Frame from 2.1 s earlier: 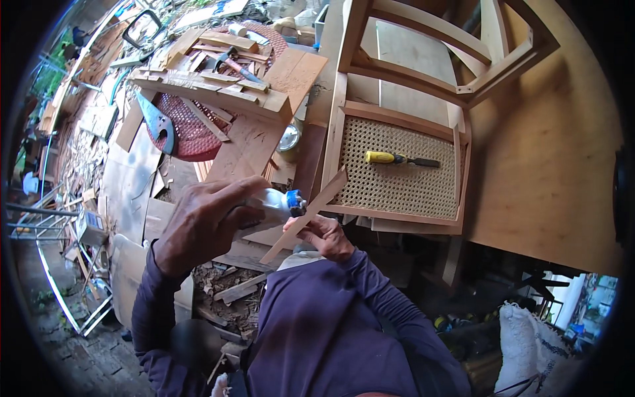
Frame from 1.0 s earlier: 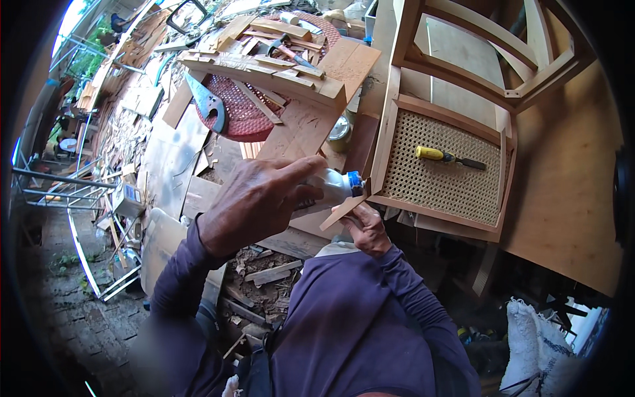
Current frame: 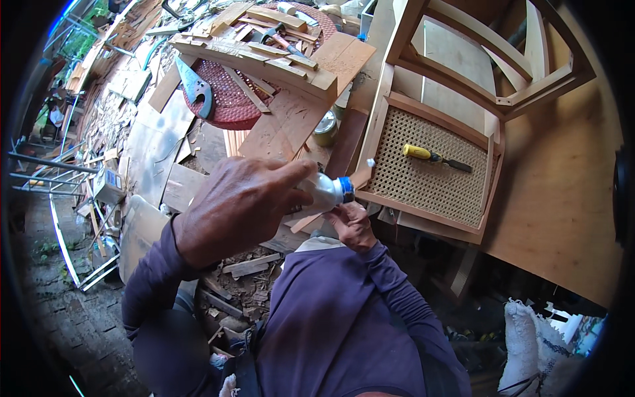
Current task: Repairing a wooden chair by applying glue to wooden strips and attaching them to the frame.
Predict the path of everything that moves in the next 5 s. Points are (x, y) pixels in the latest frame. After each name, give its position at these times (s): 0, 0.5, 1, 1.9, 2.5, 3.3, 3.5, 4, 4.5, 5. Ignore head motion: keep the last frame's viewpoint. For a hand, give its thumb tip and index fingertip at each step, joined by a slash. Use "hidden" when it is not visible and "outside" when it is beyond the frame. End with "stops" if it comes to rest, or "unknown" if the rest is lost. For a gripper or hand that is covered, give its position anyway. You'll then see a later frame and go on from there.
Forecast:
glue bottle with blue cap: (310, 194) (305, 167) (306, 171) (295, 187) (297, 186) (288, 196) (286, 199) (285, 201) (282, 203) (276, 208)
long thin wooden strip: (335, 198) (326, 192) (328, 195) (344, 186) (346, 182) (354, 179) (362, 176) (370, 171) (381, 166) (382, 166)
left hand: (299, 200)/(303, 181) (300, 170)/(309, 142) (290, 168)/(308, 151) (286, 189)/(297, 176) (290, 186)/(295, 174) (289, 199)/(292, 185) (286, 202)/(287, 191) (282, 205)/(287, 192) (280, 204)/(281, 196) (273, 209)/(274, 202)
right hand: (326, 216)/(321, 201) (324, 208)/(319, 199) (325, 210)/(320, 200) (327, 205)/(325, 194) (327, 203)/(326, 194) (336, 200)/(331, 184) (340, 197)/(337, 181) (346, 192)/(343, 176) (354, 189)/(352, 171) (355, 190)/(353, 171)

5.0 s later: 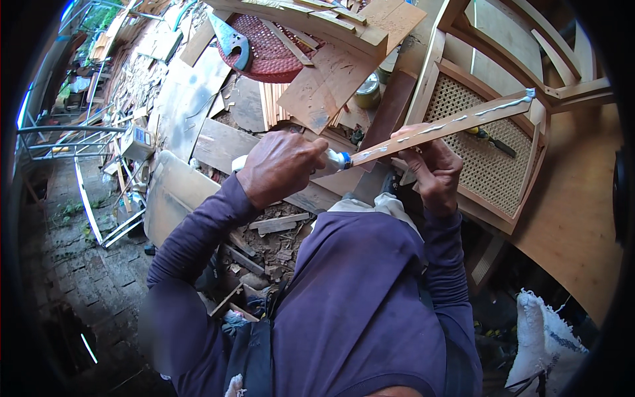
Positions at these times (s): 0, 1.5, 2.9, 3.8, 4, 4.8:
glue bottle with blue cap: (314, 163) (305, 166) (303, 161) (309, 104) (309, 91) (302, 87)
long thin wooden strip: (434, 131) (445, 133) (453, 131) (471, 160) (475, 159) (486, 177)
left hand: (311, 163)/(312, 155) (301, 168)/(302, 160) (297, 163)/(304, 151) (311, 107)/(314, 88) (308, 93)/(315, 80) (436, 172)/(445, 166)
right hand: (402, 152)/(402, 132) (428, 146)/(427, 126) (451, 142)/(453, 120) (487, 169)/(492, 154) (490, 168)/(495, 155) (481, 174)/(481, 174)

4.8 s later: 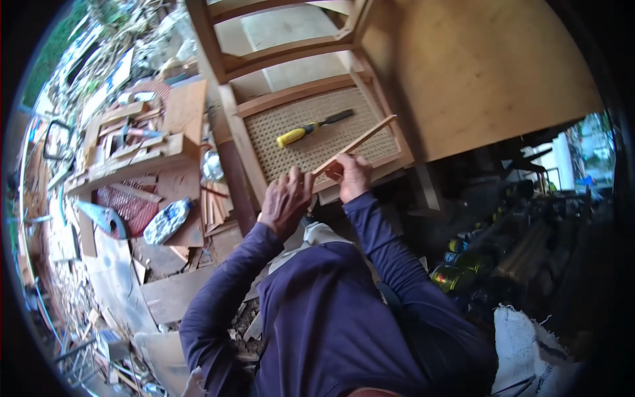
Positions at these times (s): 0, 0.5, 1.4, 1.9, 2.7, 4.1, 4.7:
long thin wooden strip: (343, 153) (345, 165) (338, 167) (338, 166) (337, 173) stops
left hand: (303, 192)/(304, 181) (334, 179)/(330, 171) (269, 169)/(246, 168) (268, 170)/(246, 168) (267, 168)/(246, 167) (263, 172)/(249, 151) (264, 170)/(249, 153)
right hand: (339, 154)/(340, 154) (357, 168)/(349, 159) (357, 163)/(347, 157) (353, 164)/(343, 159) (348, 172)/(340, 167) (340, 179)/(332, 172) (340, 179)/(327, 173)

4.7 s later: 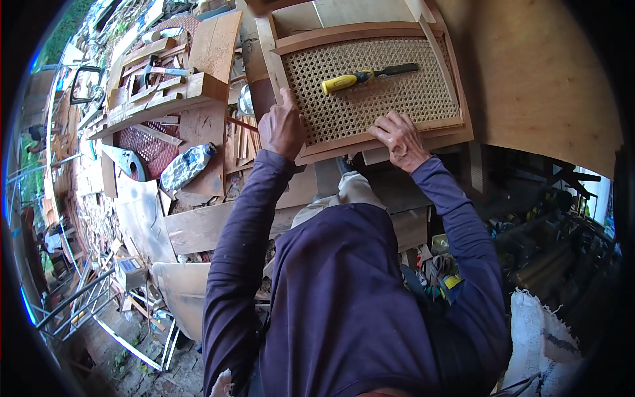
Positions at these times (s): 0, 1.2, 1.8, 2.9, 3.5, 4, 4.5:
long thin wooden strip: (381, 135) (390, 131) (395, 134) (394, 134) (385, 136) stops
short thin wooden strip: (440, 60) (440, 60) (440, 60) (440, 60) (438, 54) (446, 55) (373, 67)
left hand: (299, 117)/(283, 96) (323, 160)/(326, 144) (314, 157)/(318, 142) (312, 162)/(326, 146) (321, 160)/(326, 152) (230, 148)/(222, 131) (199, 174)/(192, 143)
right hand: (386, 141)/(373, 131) (385, 140)/(374, 130) (407, 129)/(410, 117) (415, 142)/(427, 124) (447, 91)/(451, 84) (445, 65)/(447, 61) (384, 75)/(376, 60)

